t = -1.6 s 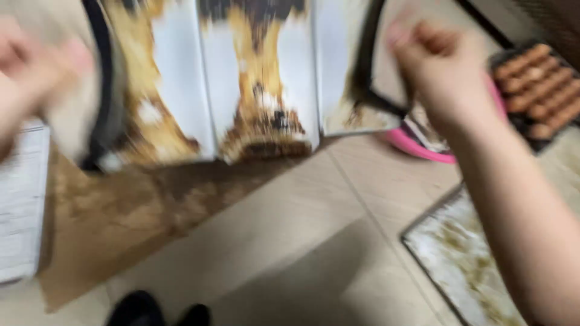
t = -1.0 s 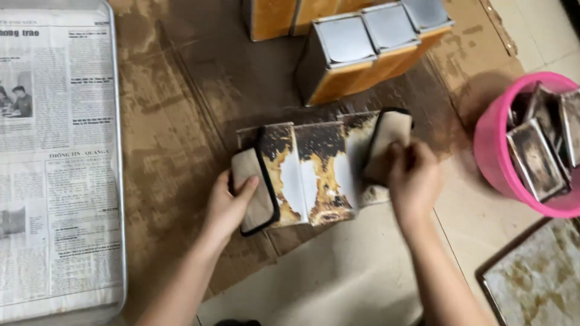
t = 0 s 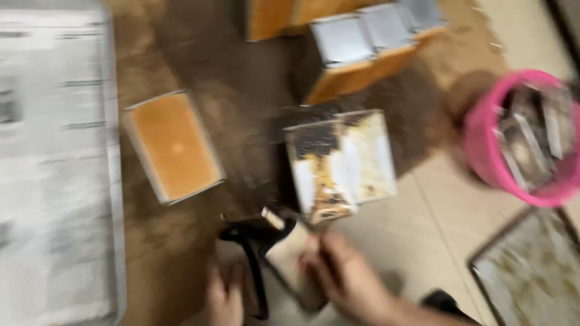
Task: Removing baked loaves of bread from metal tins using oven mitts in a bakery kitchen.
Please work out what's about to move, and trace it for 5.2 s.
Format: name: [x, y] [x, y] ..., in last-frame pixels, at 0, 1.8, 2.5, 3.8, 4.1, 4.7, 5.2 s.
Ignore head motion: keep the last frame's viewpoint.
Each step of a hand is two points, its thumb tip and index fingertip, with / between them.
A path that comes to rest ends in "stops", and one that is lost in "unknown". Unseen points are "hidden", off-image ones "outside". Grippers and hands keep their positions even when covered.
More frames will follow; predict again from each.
beige pot holder with black trim: [240, 267] hidden [336, 170] [137, 126] [85, 115] [197, 159] [269, 187]
beige pot holder with red mark: [295, 258] [429, 258] [391, 152] outside [460, 125] [361, 143] [454, 127]
burnt metal tin lid: [321, 172] [435, 236] outside outside hidden hidden hidden
lightly stained metal tin lid: [367, 156] [367, 156] [362, 142] outside hidden hidden hidden
metal loaf tin: [174, 147] [174, 147] [174, 147] [174, 147] [174, 147] [234, 160] [320, 128]
metal loaf tin: [317, 177] [317, 177] [317, 177] [317, 177] [317, 177] [312, 151] [405, 111]
metal loaf tin: [365, 160] [365, 160] [365, 160] [365, 160] [365, 160] [345, 138] [446, 96]
golden bread loaf: [174, 147] [174, 147] [174, 147] [174, 147] [174, 147] [236, 159] [327, 163]
golden bread loaf: hidden [284, 147] [284, 147] [284, 147] [284, 147] [303, 152] [398, 143]
golden bread loaf: hidden hidden hidden [371, 126] [371, 126] [330, 141] [434, 126]
right hand: [312, 259]/[316, 254] [465, 258]/[454, 262] [408, 144]/[400, 148] outside [475, 120]/[466, 127] [368, 134]/[358, 136] [457, 128]/[450, 119]

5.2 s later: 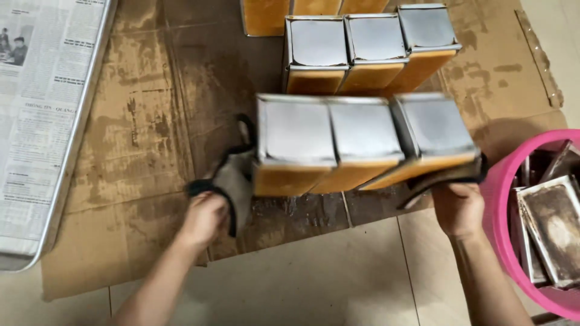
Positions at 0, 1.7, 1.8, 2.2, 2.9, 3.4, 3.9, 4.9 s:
beige pot holder with black trim: [231, 186] hidden outside [154, 158] [94, 157] [167, 163] [73, 207] outside
beige pot holder with red mark: [444, 179] [181, 145] [105, 204] [247, 158] [216, 163] [140, 122] [218, 137] outside
metal loaf tin: [295, 140] [250, 144] [220, 156] [190, 154] [138, 161] [189, 152] [170, 154] outside
metal loaf tin: [362, 140] [316, 148] stops
metal loaf tin: [428, 138] [375, 151] stops
golden bread loaf: [290, 178] [265, 179] [220, 184] [208, 181] [186, 199] hidden hidden [79, 109]
golden bread loaf: [353, 176] [312, 179] stops
golden bread loaf: [417, 171] [374, 182] stops
right hand: [448, 181]/[441, 169] [198, 174]/[200, 158] [137, 220]/[146, 213] [249, 138]/[260, 153] [192, 151]/[212, 161] [123, 118]/[165, 127] [216, 122]/[236, 129] outside

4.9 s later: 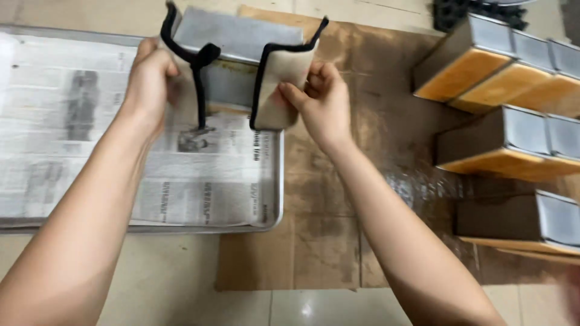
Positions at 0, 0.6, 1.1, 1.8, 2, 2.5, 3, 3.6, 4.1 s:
beige pot holder with black trim: [186, 81] [167, 58] [299, 190] [366, 195] [509, 193] [529, 199] [434, 184] [360, 190] [341, 202]
beige pot holder with red mark: [283, 83] [283, 61] [416, 258] outside outside outside outside [449, 208] [409, 207]
metal loaf tin: [234, 56] [225, 33] [358, 242] [434, 301] outside outside outside outside outside
metal loaf tin: [517, 220] [517, 220] [517, 220] [517, 220] [517, 220] [541, 227] [468, 187] [403, 192] [375, 202]
golden bread loaf: [231, 110] [231, 88] [198, 38] stops
golden bread loaf: [512, 246] [512, 246] [512, 246] [512, 246] [512, 246] [524, 243] [447, 208] [382, 214] [361, 225]
left hand: [172, 67]/[174, 61] [162, 56]/[155, 27] [298, 176]/[305, 183] [380, 185]/[373, 181] [509, 190]/[524, 178] [525, 222]/[527, 209] [433, 200]/[438, 185] [373, 177]/[360, 183] [353, 192]/[337, 191]
right hand: [284, 85]/[294, 72] [281, 68]/[287, 58] [413, 244]/[406, 247] outside outside outside outside [462, 203]/[459, 201] [413, 194]/[409, 203]

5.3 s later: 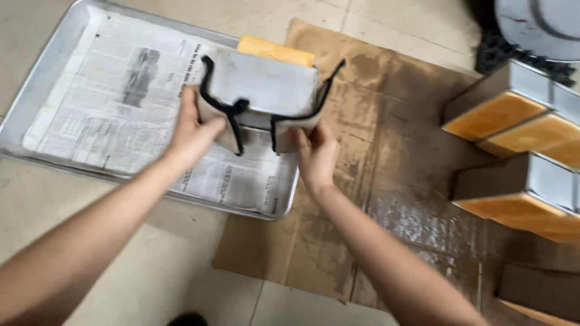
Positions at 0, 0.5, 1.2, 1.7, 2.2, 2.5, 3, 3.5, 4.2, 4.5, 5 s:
beige pot holder with black trim: [220, 113] [218, 115] [352, 187] [394, 189] [508, 272] outside [506, 289] [455, 233] [389, 265] [431, 254] [370, 256]
beige pot holder with red mark: [299, 125] [307, 137] [461, 267] [397, 267] outside outside outside [523, 272] [456, 287] [576, 284] [535, 258]
metal loaf tin: [263, 88] [267, 95] [395, 248] [418, 256] outside outside outside outside hidden hidden hidden
metal loaf tin: [542, 292] [542, 292] [542, 292] [542, 292] [542, 292] [542, 292] [502, 264] [445, 242] [405, 271] [447, 260] [475, 258]
golden bread loaf: hidden [264, 139] [263, 116] stops
golden bread loaf: [539, 314] [539, 314] [539, 314] [539, 314] [539, 314] [539, 314] [505, 301] [446, 267] [407, 300] hidden hidden
left hand: [218, 121]/[206, 90] [221, 129]/[210, 97] [351, 174]/[349, 182] [400, 180]/[386, 180] [517, 266]/[491, 259] outside [508, 293]/[508, 272] [471, 231]/[456, 231] [405, 257]/[388, 256] [438, 243]/[425, 243] [372, 244]/[366, 255]
right hand: [295, 132]/[297, 127] [305, 142]/[304, 137] [472, 263]/[458, 266] [406, 290]/[408, 271] outside outside outside [529, 275]/[523, 286] [457, 276]/[451, 283] [560, 292]/outside [555, 255]/[557, 262]

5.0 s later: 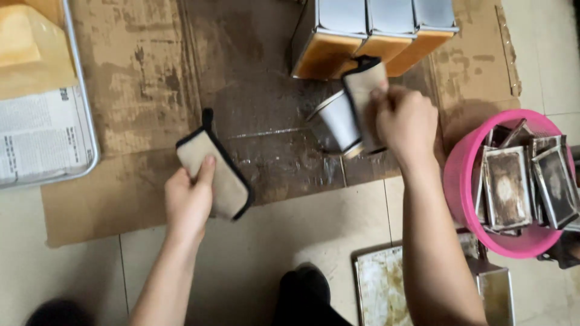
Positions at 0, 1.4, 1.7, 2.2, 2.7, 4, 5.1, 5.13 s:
beige pot holder with black trim: [216, 172] outside outside outside [38, 110] [368, 226] [423, 278] [425, 269]
beige pot holder with red mark: [364, 101] [58, 156] [66, 157] [50, 146] [227, 114] outside outside outside
metal loaf tin: [335, 125] outside outside outside [139, 132] outside outside outside
left hand: [210, 160]/[213, 173] outside outside outside [15, 107]/[25, 115] [364, 216]/[359, 218] [422, 268]/[419, 272] [421, 257]/[417, 259]
right hand: [377, 91]/[384, 96] [55, 170]/[56, 154] [67, 171]/[58, 157] [60, 168]/[50, 163] [220, 96]/[237, 115] outside outside outside

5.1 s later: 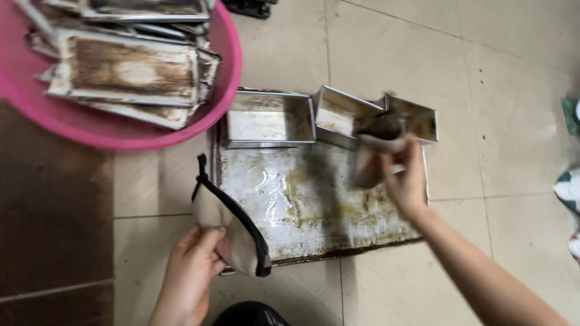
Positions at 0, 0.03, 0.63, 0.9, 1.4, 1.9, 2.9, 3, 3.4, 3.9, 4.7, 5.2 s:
beige pot holder with black trim: [231, 226] [219, 227] outside outside outside outside outside outside outside hidden hidden hidden
beige pot holder with red mark: [376, 152] [349, 157] outside outside outside outside outside outside outside hidden hidden hidden
left hand: [217, 230]/[224, 228] [198, 235]/[205, 233] outside outside outside outside outside outside outside unknown
right hand: [385, 155]/[400, 137] [359, 157]/[371, 142] unknown

